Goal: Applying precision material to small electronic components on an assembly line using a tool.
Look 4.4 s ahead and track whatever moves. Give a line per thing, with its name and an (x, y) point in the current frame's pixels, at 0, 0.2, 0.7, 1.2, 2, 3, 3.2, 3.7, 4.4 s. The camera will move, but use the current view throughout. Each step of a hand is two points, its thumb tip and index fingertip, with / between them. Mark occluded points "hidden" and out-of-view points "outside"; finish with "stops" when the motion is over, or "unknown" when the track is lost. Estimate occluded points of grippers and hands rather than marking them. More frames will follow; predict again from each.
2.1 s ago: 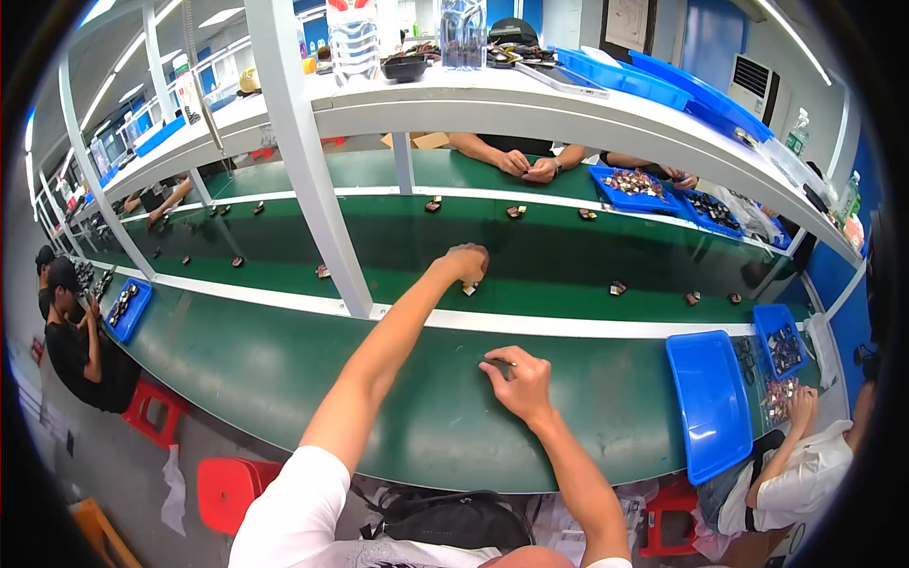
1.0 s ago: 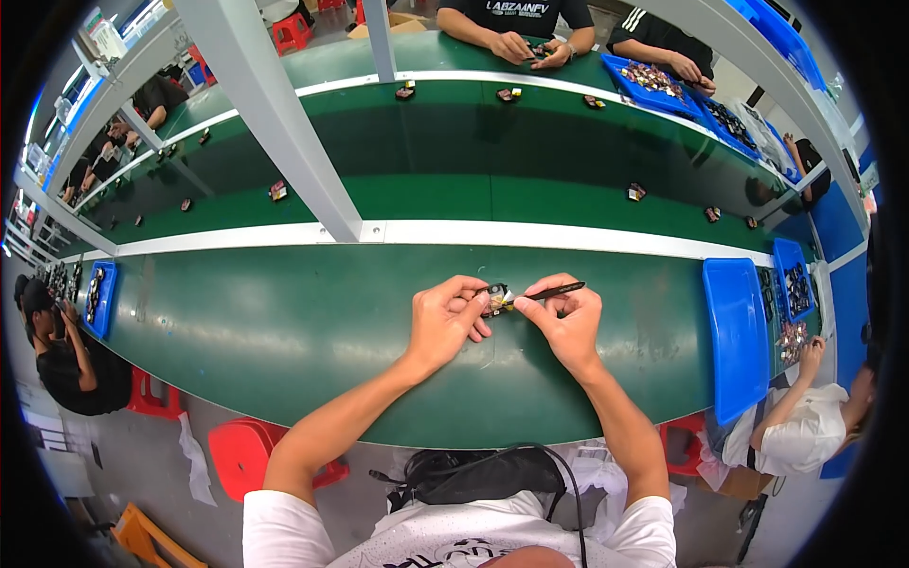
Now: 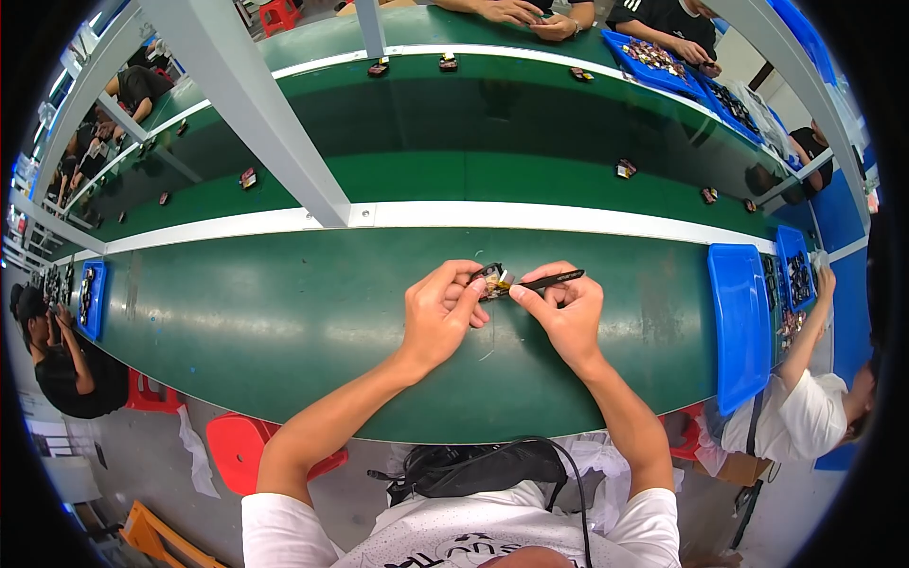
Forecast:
black tweezers: (547, 281) (545, 283) (547, 278) (551, 282) (546, 297) (541, 307) (538, 309) (534, 314) (511, 322)
right hand: (516, 288)/(526, 281) (514, 291)/(522, 283) (518, 288)/(525, 278) (517, 294)/(525, 287) (515, 299)/(524, 292) (511, 307)/(519, 302) (511, 308)/(518, 305) (509, 309)/(514, 309) (499, 317)/(500, 315)

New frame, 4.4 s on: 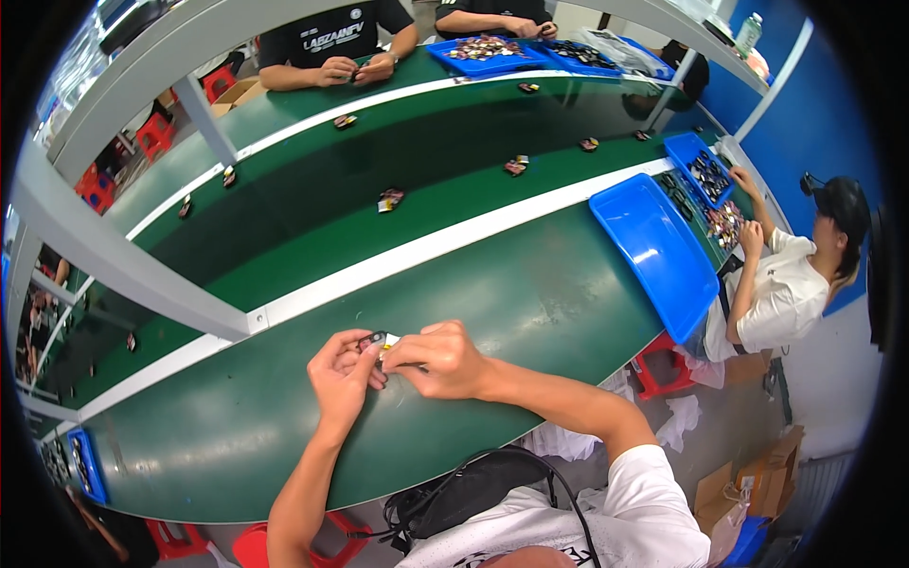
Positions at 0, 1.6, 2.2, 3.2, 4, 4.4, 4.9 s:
black tweezers: (409, 365) (409, 333) (425, 339) (422, 321) (438, 309) (448, 297) (469, 277)
small black electronic component with battery: (381, 348) hidden (229, 265) stops
small black electronic component with battery: (389, 200) (389, 200) (389, 200) (326, 213) (336, 263) (380, 319) (368, 318)
left hand: (374, 346)/(372, 336) (293, 231)/(279, 216) (320, 244)/(317, 222) (334, 204)/(339, 194) (343, 222)/(339, 218) (385, 279)/(387, 276) (390, 295)/(385, 289)
right hand: (398, 365)/(394, 364) (388, 343)/(391, 333) (409, 342)/(409, 335) (407, 327)/(413, 319) (419, 314)/(422, 309) (430, 305)/(431, 298) (451, 287)/(453, 278)

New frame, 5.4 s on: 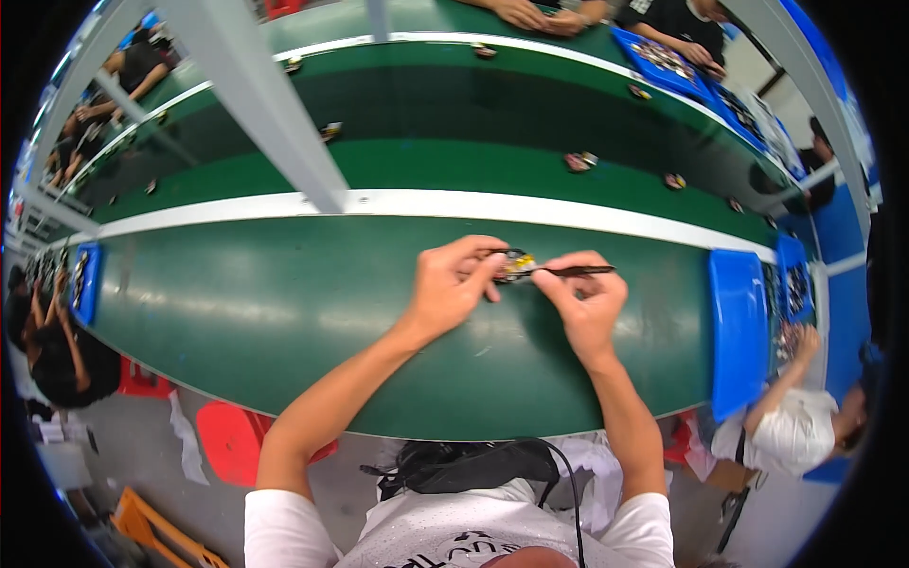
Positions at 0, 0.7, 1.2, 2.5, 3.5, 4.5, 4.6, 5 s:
right hand: (539, 274)/(551, 267) (539, 273)/(550, 268) (539, 275)/(550, 269) (538, 284)/(549, 278) (542, 289)/(552, 285) stops

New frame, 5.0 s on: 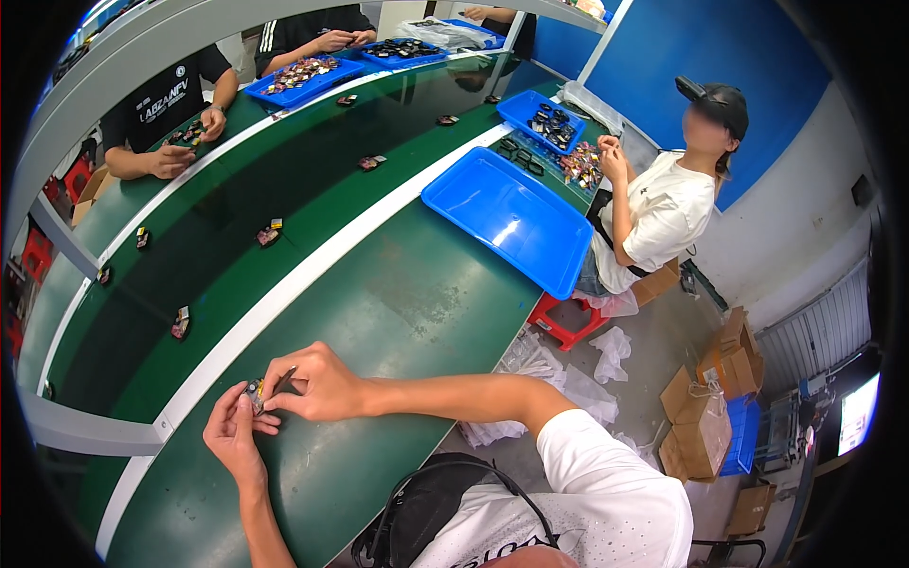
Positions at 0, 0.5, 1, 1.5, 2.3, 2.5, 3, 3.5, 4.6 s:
black tweezers: (281, 382) (281, 382) (281, 382) (284, 380) (305, 369) (305, 371) (309, 373) (310, 381) (296, 357)
small black electronic component with battery: (256, 396) (256, 396) (256, 395) (259, 394) (282, 379) (283, 379) (286, 378) (287, 378) (171, 332)
small black electronic component with battery: (180, 324) (180, 324) (180, 324) (180, 324) (180, 324) (180, 324) (180, 324) (180, 324) (135, 361)
left hand: (243, 395)/(246, 383) (242, 396)/(245, 384) (244, 395)/(246, 383) (246, 394)/(249, 381) (258, 386)/(261, 371) (260, 386)/(262, 371) (264, 384)/(266, 369) (273, 385)/(270, 369) (128, 365)/(119, 367)
right hand: (272, 400)/(271, 394) (274, 400)/(272, 395) (274, 399)/(272, 395) (275, 398)/(274, 392) (292, 387)/(292, 378) (292, 388)/(290, 377) (293, 388)/(295, 381) (294, 389)/(293, 387) (280, 368)/(282, 361)

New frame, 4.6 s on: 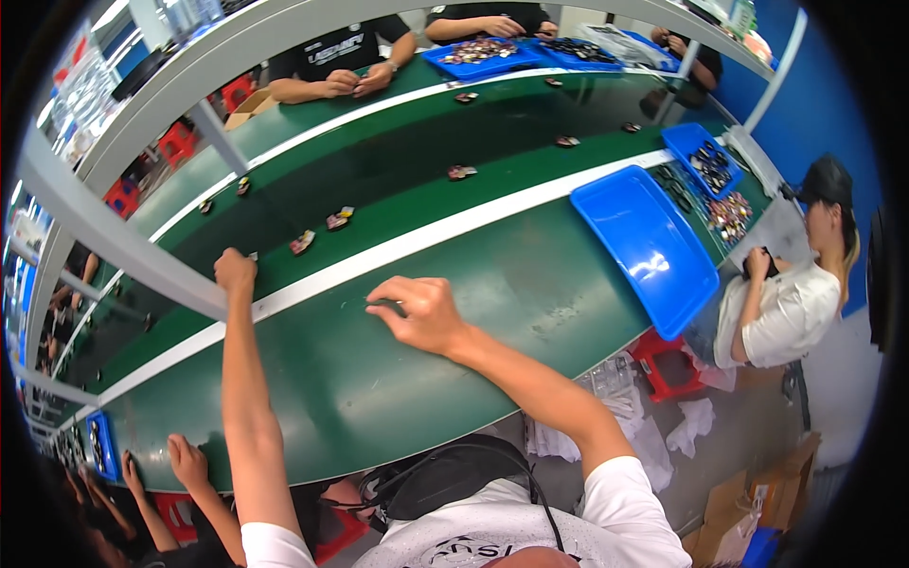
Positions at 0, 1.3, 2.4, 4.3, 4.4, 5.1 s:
black tweezers: (392, 302) (407, 297) (416, 292) (470, 287) (468, 287) (481, 284)
small black electronic component with battery: (251, 258) (385, 312) (395, 312) (442, 296) (440, 296) (453, 291)
left hand: (243, 260)/(234, 259) (357, 315)/(359, 304) (368, 317)/(370, 302) (421, 292)/(427, 280) (421, 292)/(428, 280) (436, 286)/(440, 273)
right hand: (375, 306)/(378, 301) (388, 311)/(393, 301) (398, 310)/(402, 302) (451, 297)/(453, 289) (451, 297)/(453, 289) (464, 292)/(465, 286)

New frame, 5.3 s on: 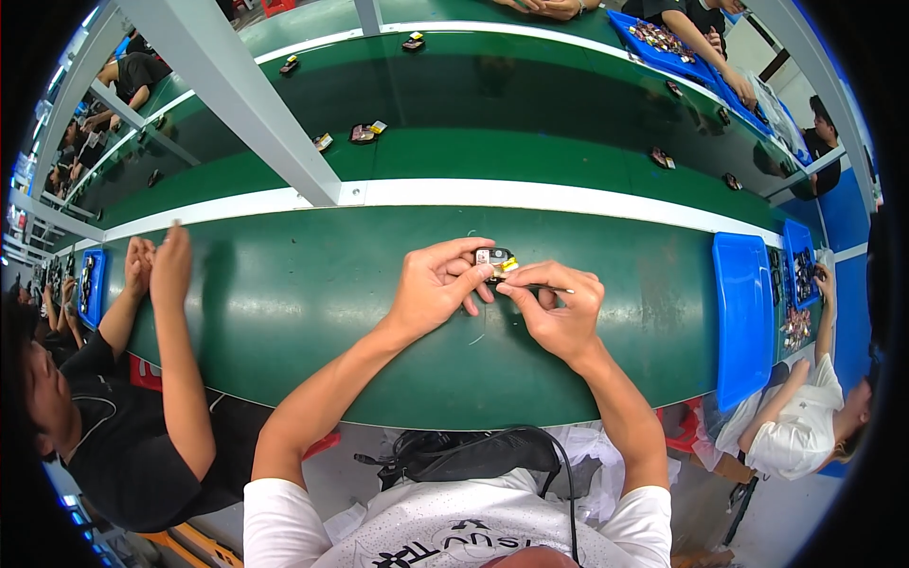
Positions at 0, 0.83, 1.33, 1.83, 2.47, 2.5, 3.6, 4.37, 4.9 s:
black tweezers: (534, 287) (519, 297) (528, 294) (533, 296) (533, 299) (534, 299) (539, 301) (547, 301) (550, 301)
small black electronic component with battery: (496, 266) (486, 268) (484, 250) (491, 254) (497, 254) (498, 254) (505, 255) (510, 255) (516, 255)
left hand: (486, 266)/(495, 244) (482, 264)/(487, 252) (474, 246)/(478, 232) (486, 251)/(487, 235) (488, 250)/(491, 235) (488, 250)/(491, 235) (494, 253)/(499, 237) (500, 251)/(504, 235) (506, 252)/(509, 238)
right hand: (510, 283)/(515, 280) (506, 292)/(508, 290) (512, 288)/(520, 283) (517, 292)/(526, 285) (518, 295)/(527, 288) (518, 295)/(527, 288) (524, 298)/(535, 293) (530, 299)/(539, 292) (533, 298)/(545, 294)

